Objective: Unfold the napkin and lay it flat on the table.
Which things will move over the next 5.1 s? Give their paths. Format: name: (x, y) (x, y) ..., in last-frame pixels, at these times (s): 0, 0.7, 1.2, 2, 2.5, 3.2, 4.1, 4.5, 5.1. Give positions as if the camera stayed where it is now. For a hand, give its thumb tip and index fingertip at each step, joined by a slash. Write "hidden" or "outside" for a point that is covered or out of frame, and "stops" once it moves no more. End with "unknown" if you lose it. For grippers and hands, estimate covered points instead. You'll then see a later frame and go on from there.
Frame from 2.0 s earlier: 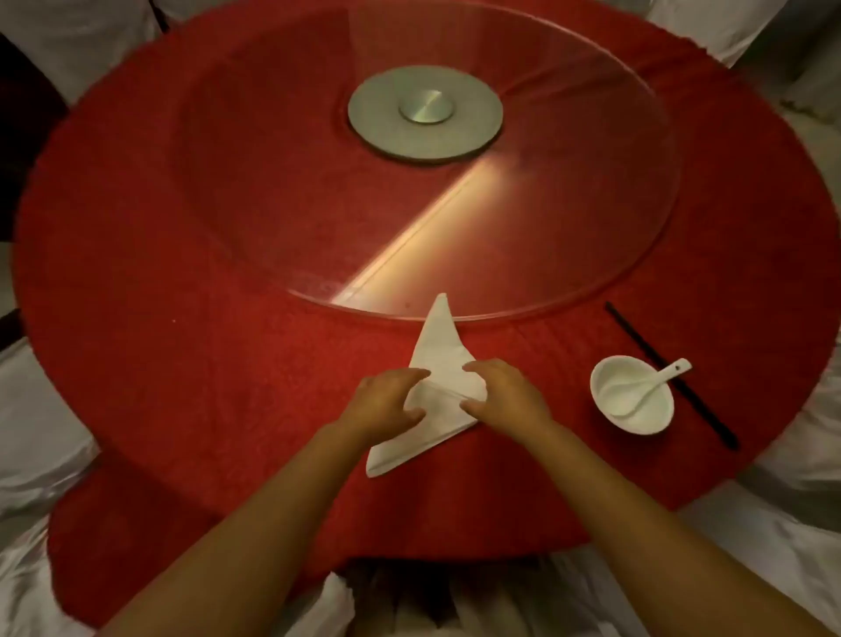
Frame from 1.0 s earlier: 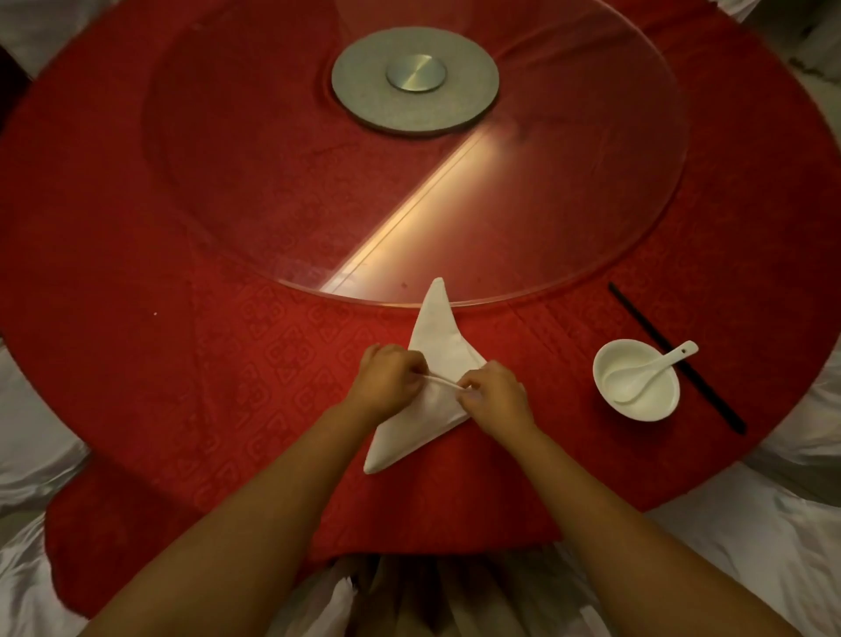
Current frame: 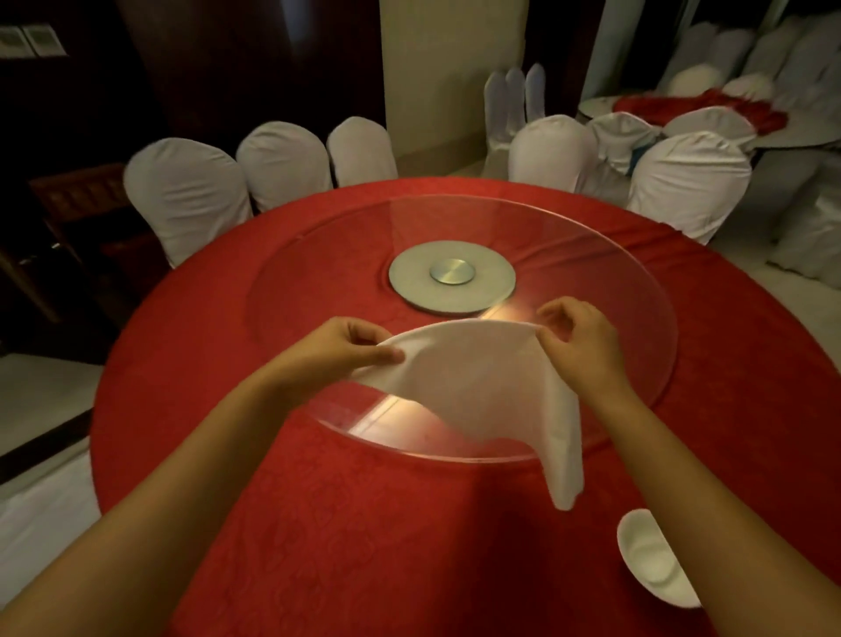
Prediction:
white cloth napkin: (484, 384) (458, 428) (455, 414) (456, 373) (454, 411) (541, 271) (480, 296) (446, 458) (451, 515)
left hand: (406, 356)/(407, 364) (468, 354)/(460, 324) (392, 346)/(398, 344) (440, 266)/(446, 266) (350, 339)/(360, 342) (518, 193)/(519, 189) (345, 253)/(359, 237) (356, 543)/(359, 530) outside
right hand: (537, 329)/(537, 320) (468, 314)/(447, 321) (513, 306)/(501, 307) (485, 237)/(482, 237) (555, 302)/(541, 297) (558, 125)/(537, 130) (635, 236)/(636, 255) (549, 593)/(533, 584) outside

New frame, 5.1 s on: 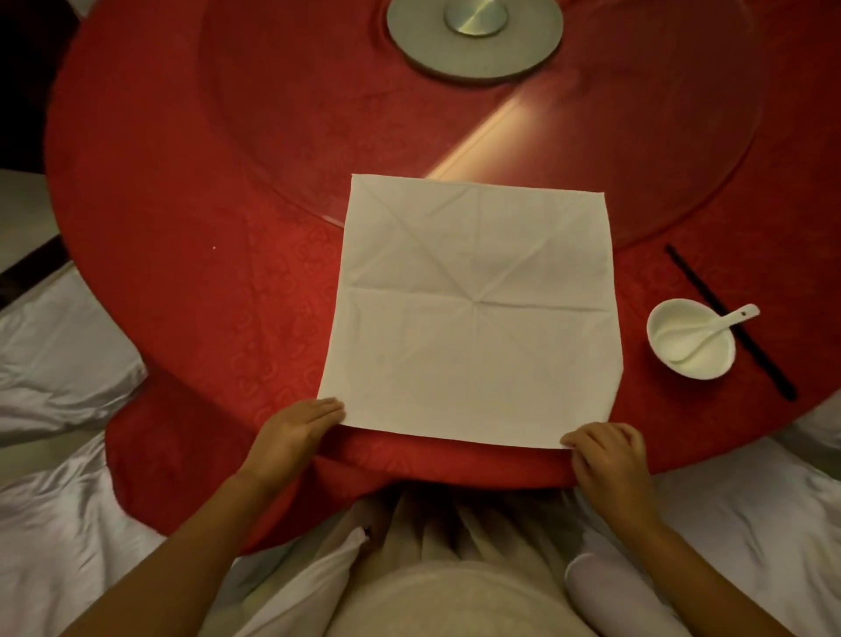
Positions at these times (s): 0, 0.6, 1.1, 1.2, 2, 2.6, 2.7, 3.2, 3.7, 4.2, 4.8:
white cloth napkin: (476, 307) (462, 330) (458, 325) (458, 325) (458, 325) (458, 325) (458, 325) (458, 325) (458, 325) (455, 324) (475, 323)
left hand: (314, 436)/(334, 413) (306, 458)/(320, 442) (466, 411)/(463, 368) (449, 416)/(448, 373) (429, 310)/(426, 273) (455, 247)/(456, 220) (422, 236)/(419, 212) (505, 349)/(496, 304) (506, 354)/(500, 311) stops
right hand: (580, 449)/(568, 444) (607, 489)/(599, 481) (479, 408)/(494, 367) (489, 423)/(496, 380) (506, 311)/(516, 279) (501, 243)/(502, 217) (540, 239)/(545, 215) (555, 360)/(572, 326) (596, 452)/(617, 437) (581, 459)/(591, 459) (638, 434)/(613, 404)

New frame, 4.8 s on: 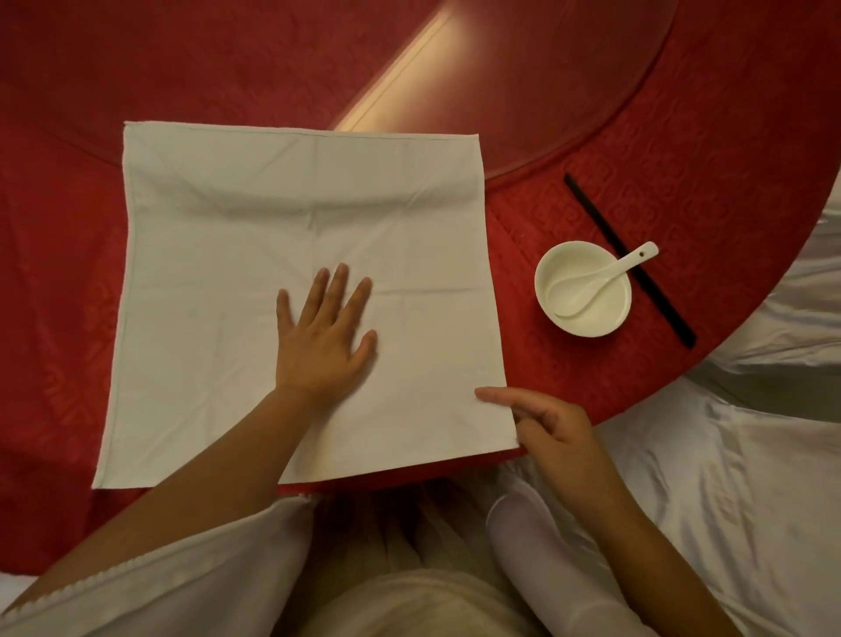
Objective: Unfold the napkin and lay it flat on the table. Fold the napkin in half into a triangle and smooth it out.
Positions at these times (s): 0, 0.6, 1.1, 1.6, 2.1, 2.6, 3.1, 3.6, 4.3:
white cloth napkin: (311, 297) (299, 274) (263, 277) (252, 270) (260, 268) (243, 251) (245, 246) (263, 305) (262, 305)
left hand: (371, 326)/(363, 273) (309, 325)/(329, 305) (210, 270)/(205, 259) (102, 159)/(116, 156) (112, 164)/(126, 172) (141, 220)/(145, 223) (137, 300)/(130, 297) (131, 315)/(138, 305) (337, 362)/(342, 307)
right hand: (512, 418)/(477, 389) (390, 309)/(386, 312) (275, 228)/(267, 225) (185, 113)/(176, 112) (198, 118)/(192, 125) (376, 187)/(418, 178) (400, 205)/(398, 210) (418, 378)/(417, 383) (508, 375)/(503, 375)

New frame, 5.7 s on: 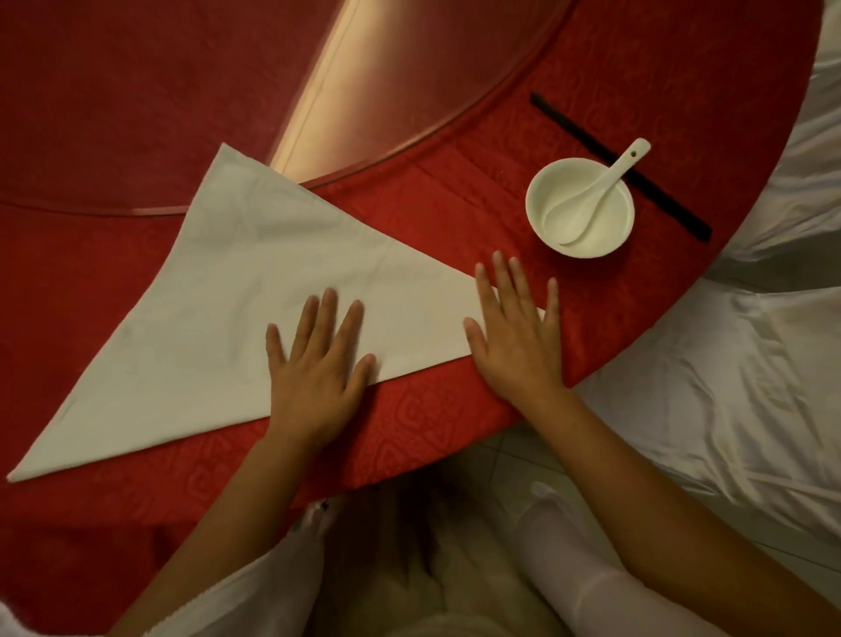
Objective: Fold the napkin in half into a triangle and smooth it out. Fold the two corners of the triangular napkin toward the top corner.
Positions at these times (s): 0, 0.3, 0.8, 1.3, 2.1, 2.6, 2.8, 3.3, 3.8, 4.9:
white cloth napkin: (263, 315) (263, 315) (263, 315) (263, 315) (263, 315) (263, 315) (263, 315) (258, 312) (262, 335) (241, 379)
left hand: (365, 351)/(350, 296) (371, 312)/(349, 261) (250, 347)/(237, 298) (192, 363)/(183, 315) (72, 366)/(13, 323) (307, 406)/(281, 333) (252, 414)/(241, 385) (242, 416)/(244, 407) (245, 440)/(248, 425) (306, 397)/(297, 353)
right hand: (470, 318)/(488, 264) (390, 314)/(398, 257) (395, 319)/(396, 262) (233, 374)/(217, 318) (237, 372)/(224, 317) (421, 355)/(435, 295) (415, 376)/(419, 350) (410, 360)/(415, 355) (422, 373)/(430, 373) (415, 242)/(403, 237)

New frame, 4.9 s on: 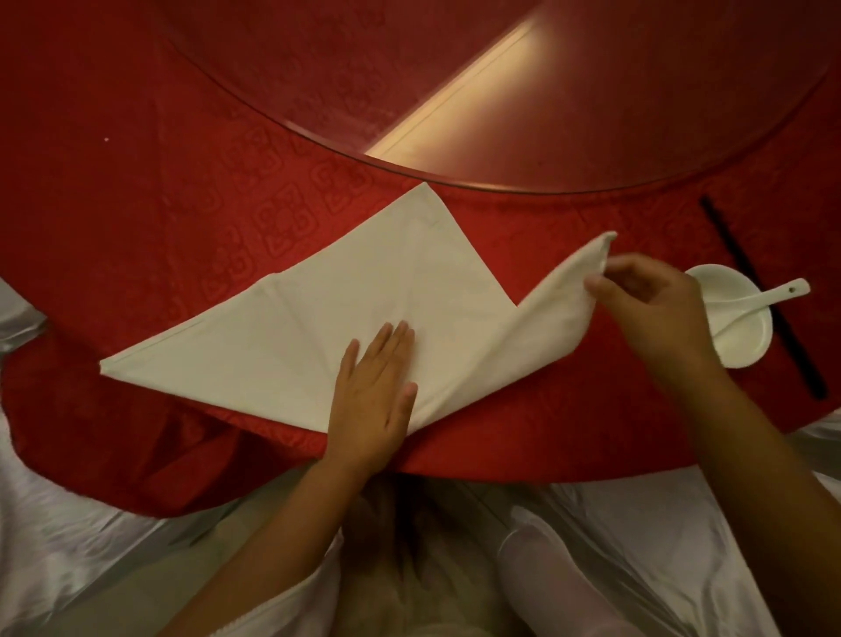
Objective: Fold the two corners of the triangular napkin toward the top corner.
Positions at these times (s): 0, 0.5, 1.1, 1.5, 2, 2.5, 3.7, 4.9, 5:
white cloth napkin: (388, 328) (360, 312) (351, 313) (351, 313) (351, 313) (351, 313) (347, 323) (392, 310) (395, 309)
left hand: (417, 370)/(410, 326) (407, 370)/(397, 314) (422, 379)/(410, 328) (430, 384)/(413, 330) (422, 387)/(408, 333) (372, 377)/(358, 322) (238, 250)/(245, 264) (354, 370)/(361, 333) (360, 348)/(356, 297)
right hand: (582, 280)/(577, 272) (447, 208)/(438, 207) (408, 279)/(401, 228) (410, 251)/(420, 196) (452, 319)/(452, 262) (417, 306)/(417, 247) (393, 288)/(403, 219) (417, 202)/(413, 200) (419, 206)/(421, 187)

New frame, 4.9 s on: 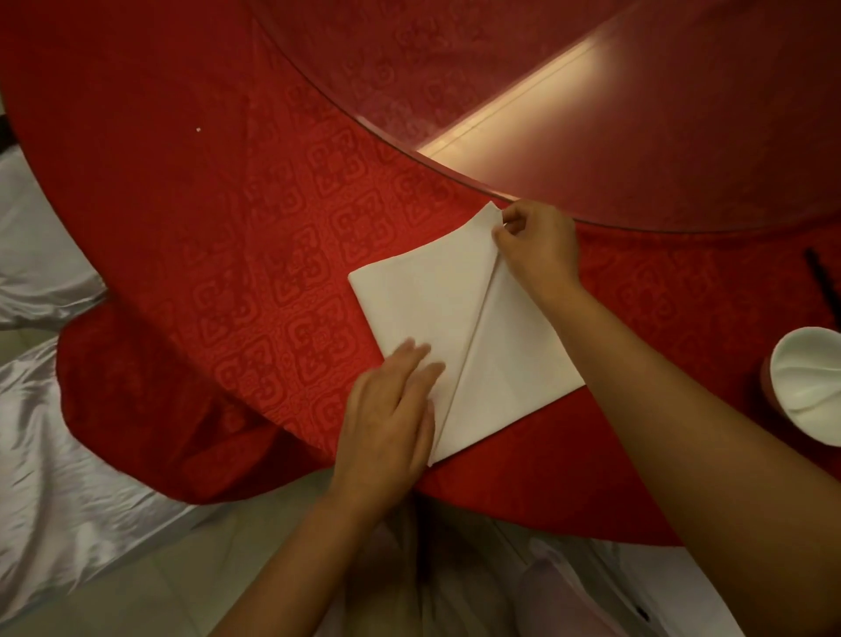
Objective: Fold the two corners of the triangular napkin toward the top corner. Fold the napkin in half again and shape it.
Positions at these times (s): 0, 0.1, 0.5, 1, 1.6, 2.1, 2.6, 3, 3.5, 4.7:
white cloth napkin: (467, 335) (469, 335) (472, 328) (472, 328) (472, 328) (472, 328) (472, 328) (478, 330) (496, 300) (507, 375)
left hand: (426, 396)/(435, 358) (434, 374)/(434, 319) (465, 315)/(448, 257) (417, 347)/(387, 282) (429, 483)/(463, 430) (446, 327)/(442, 264) (420, 264)/(403, 218) (427, 255)/(418, 251) (438, 230)/(449, 232) (448, 440)/(451, 424)
right hand: (501, 224)/(496, 221) (502, 228)/(506, 209) (469, 274)/(472, 225) (471, 273)/(477, 222) (471, 272)/(474, 220) (472, 270)/(476, 221) (509, 263)/(534, 208) (549, 285)/(560, 277) (555, 264)/(563, 268) (541, 475)/(534, 450)

